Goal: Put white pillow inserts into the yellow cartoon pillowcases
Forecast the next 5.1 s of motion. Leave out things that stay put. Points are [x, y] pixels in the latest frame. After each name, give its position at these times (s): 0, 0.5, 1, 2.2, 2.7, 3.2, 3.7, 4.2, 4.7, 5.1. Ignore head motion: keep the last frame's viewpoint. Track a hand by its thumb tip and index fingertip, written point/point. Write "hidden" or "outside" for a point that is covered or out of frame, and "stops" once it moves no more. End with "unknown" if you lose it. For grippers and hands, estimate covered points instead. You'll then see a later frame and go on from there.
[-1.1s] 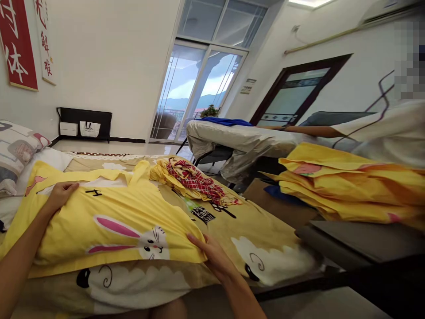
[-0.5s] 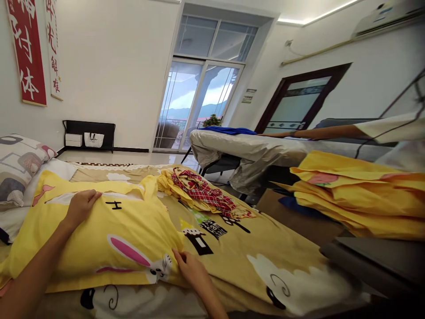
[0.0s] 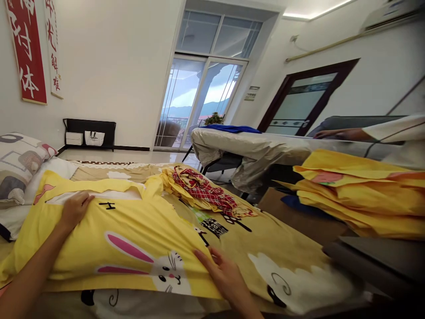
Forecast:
pillow in yellow rabbit pillowcase: [110, 232] [100, 234] [105, 243] [116, 245] [148, 215] [116, 204] [101, 236] [110, 240] [105, 239] [100, 238]
left hand: [93, 196]/[88, 204] [90, 200]/[87, 211] [85, 199]/[85, 207] [50, 203]/[47, 207] [51, 137]/[55, 140] [159, 134]/[154, 140] [139, 214]/[145, 201] [86, 176]/[85, 181] [94, 224]/[84, 240] [160, 283]/[158, 284]
right hand: [189, 250]/[192, 253] [176, 241]/[170, 241] [185, 258]/[191, 275] unknown

